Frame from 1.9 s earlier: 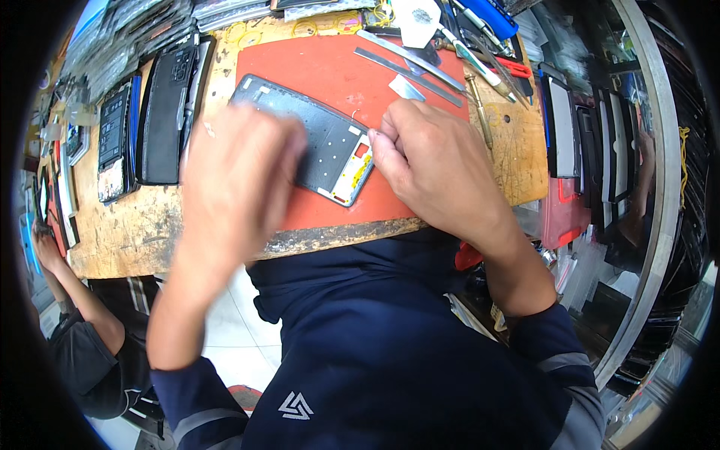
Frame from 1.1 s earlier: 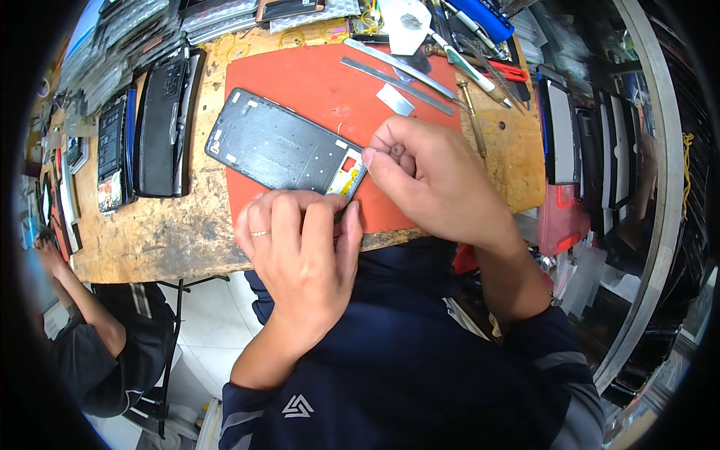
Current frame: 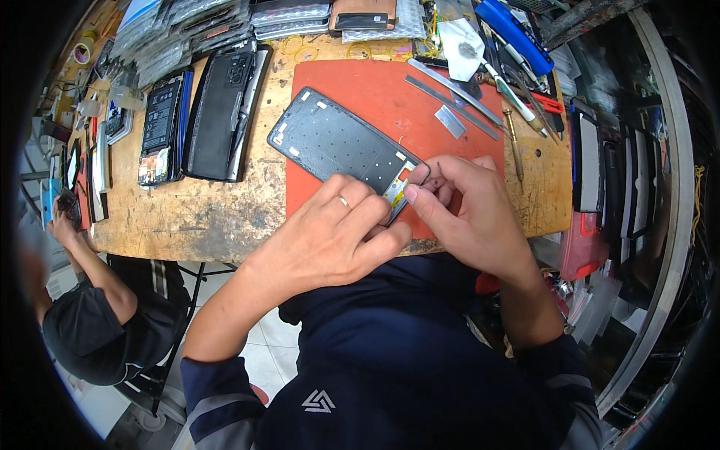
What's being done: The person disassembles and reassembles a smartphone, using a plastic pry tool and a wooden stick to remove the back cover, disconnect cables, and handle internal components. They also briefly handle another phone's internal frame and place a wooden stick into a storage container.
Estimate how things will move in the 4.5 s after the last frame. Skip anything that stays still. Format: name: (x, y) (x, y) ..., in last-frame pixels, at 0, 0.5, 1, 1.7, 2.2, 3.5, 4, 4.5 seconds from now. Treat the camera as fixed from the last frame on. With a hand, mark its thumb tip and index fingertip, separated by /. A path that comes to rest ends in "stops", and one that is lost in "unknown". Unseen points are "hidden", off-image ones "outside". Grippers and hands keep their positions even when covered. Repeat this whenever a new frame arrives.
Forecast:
dark grey phone chassis: (343, 148) (346, 147) (346, 145) (349, 152) (350, 152) (353, 159) stops
left hand: (382, 238)/(391, 227) (378, 232)/(391, 216) (369, 222)/(381, 211) (263, 134)/(266, 91) (260, 134)/(262, 92) (273, 141)/(272, 101) stops
right hand: (413, 192)/(419, 193) (419, 179)/(424, 188) (417, 179)/(423, 187) (416, 186)/(419, 188) (415, 188)/(419, 188) (315, 93)/(323, 89) (313, 94)/(318, 87) (312, 92)/(318, 94)

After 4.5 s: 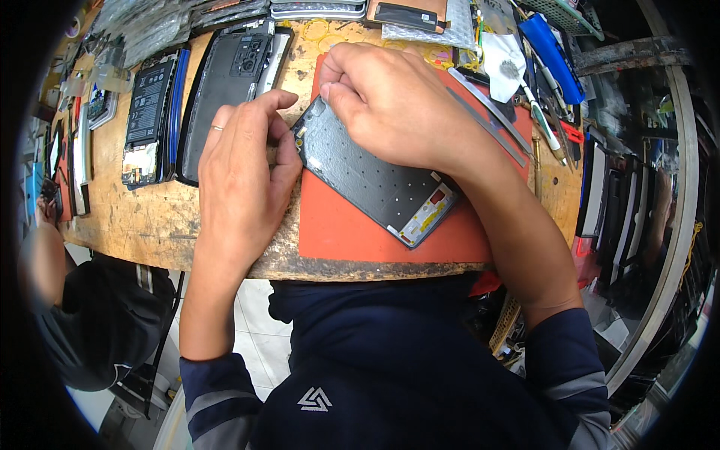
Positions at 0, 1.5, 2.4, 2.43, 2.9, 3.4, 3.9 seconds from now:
left hand: (280, 142)/(289, 96) (284, 138)/(298, 110) (287, 155)/(302, 122) (288, 158)/(302, 123) (296, 173)/(305, 137) (297, 161)/(299, 135) (279, 143)/(276, 135)
right hand: (334, 88)/(338, 90) (334, 95)/(335, 88) (342, 127)/(339, 111) (343, 128)/(339, 113) (354, 152)/(348, 131) (354, 148)/(335, 105) (484, 151)/(483, 122)

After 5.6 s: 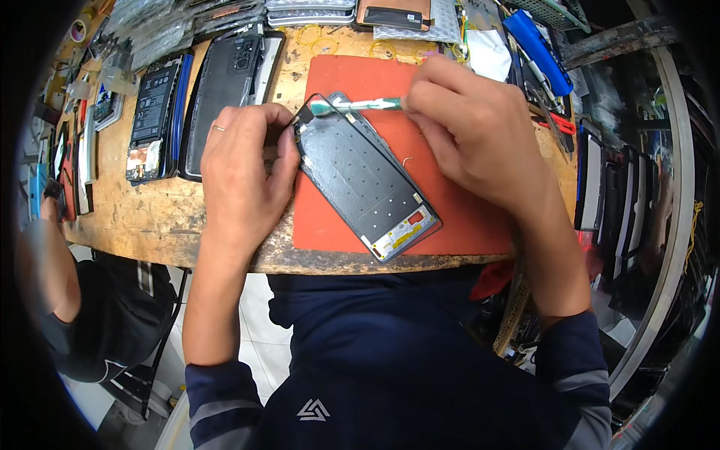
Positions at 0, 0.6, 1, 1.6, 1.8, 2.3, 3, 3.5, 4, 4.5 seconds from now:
dark grey phone chassis: (362, 178) (359, 174) (359, 178) (361, 179) (362, 176) (363, 172) (360, 174) (358, 178) (349, 184) (356, 186)
thin black screen bezel: (358, 175) (356, 175) (356, 176) (358, 176) (359, 174) (360, 172) (359, 177) (357, 189) (342, 202) (353, 192)
green and white toothbrush: (382, 105) (388, 71) (371, 87) (369, 91) (380, 82) (401, 72) (408, 67) (429, 55) (367, 137) (417, 118)
left hand: (283, 133)/(280, 119) (276, 127)/(274, 112) (275, 125)/(277, 112) (277, 125)/(280, 110) (277, 126)/(280, 111) (277, 127)/(280, 112) (276, 133)/(280, 120) (278, 158)/(284, 137) (293, 162)/(276, 150) (305, 146)/(277, 144)
right hand: (417, 97)/(423, 99) (425, 82)/(425, 78) (396, 88)/(381, 74) (397, 94)/(380, 78) (415, 83)/(401, 69) (430, 89)/(417, 74) (444, 79)/(446, 75) (459, 85)/(465, 75) (408, 166)/(408, 159) (436, 125)/(443, 133)

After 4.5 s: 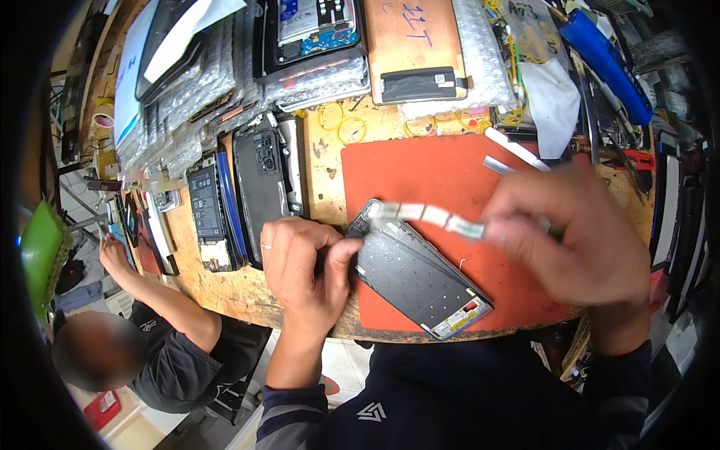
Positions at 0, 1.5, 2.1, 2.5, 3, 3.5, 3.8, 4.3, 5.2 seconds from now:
dark grey phone chassis: (415, 271) (413, 267) (416, 269) (407, 266) (405, 268) (400, 267) (400, 265) (403, 261) (408, 259)
thin black screen bezel: (412, 278) (409, 278) (416, 269) (405, 267) (405, 280) (398, 271) (398, 268) (411, 265) (414, 259)
green and white toothbrush: (464, 227) (485, 116) (455, 141) (456, 134) stops
left hand: (362, 235)/(333, 241) (331, 232)/(326, 237) (342, 241)/(336, 235) (335, 239)/(328, 240) (332, 240)/(326, 237) (328, 244)/(323, 238) (330, 248)/(325, 239) (416, 326)/(417, 321) (423, 324)/(426, 322)
right hand: (489, 220)/(497, 226) (516, 138)/(511, 144) (504, 164)/(495, 137) (450, 287)/(452, 274) (439, 340)/(426, 278) (428, 333)/(418, 245) (441, 326)/(419, 248) (455, 316)/(426, 242) (455, 326)/(463, 265)

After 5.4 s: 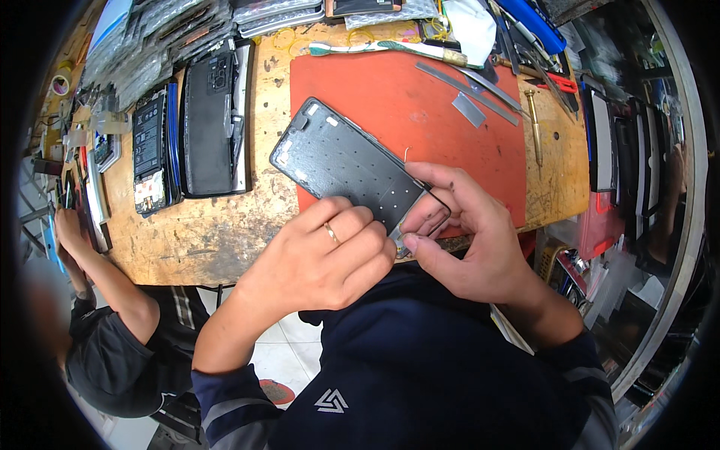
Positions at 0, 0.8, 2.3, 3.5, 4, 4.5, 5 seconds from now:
dark grey phone chassis: (351, 171) (355, 166) (385, 147) (384, 149) (382, 147) (381, 151) (379, 152)
thin black screen bezel: (356, 171) (358, 165) (389, 144) (388, 145) (386, 144) (385, 148) (382, 149)
left hand: (372, 255)/(375, 247) (377, 255)/(376, 245) (400, 230)/(393, 220) (388, 221)/(378, 216) (379, 218)/(369, 212) (387, 220)/(372, 212) (384, 221)/(372, 211)
right hand: (412, 241)/(407, 168) (420, 222)/(417, 158) (444, 193)/(447, 133) stops

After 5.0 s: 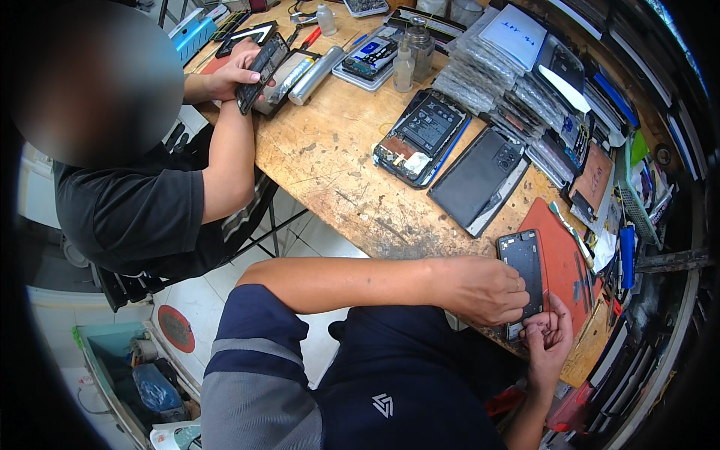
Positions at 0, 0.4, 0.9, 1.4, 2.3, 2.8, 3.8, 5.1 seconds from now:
left hand: (501, 315)/(499, 304) (495, 311)/(493, 303) (500, 309)/(498, 299) (501, 309)/(497, 299) (492, 310)/(494, 300) (497, 305)/(494, 295) (497, 298)/(494, 290) (476, 282)/(491, 277)
right hand: (530, 323)/(550, 293) (530, 323)/(550, 293) (530, 323)/(549, 292) (530, 324)/(549, 293) (531, 325)/(548, 294) (534, 325)/(550, 293) (534, 325)/(549, 293) (515, 332)/(536, 295)

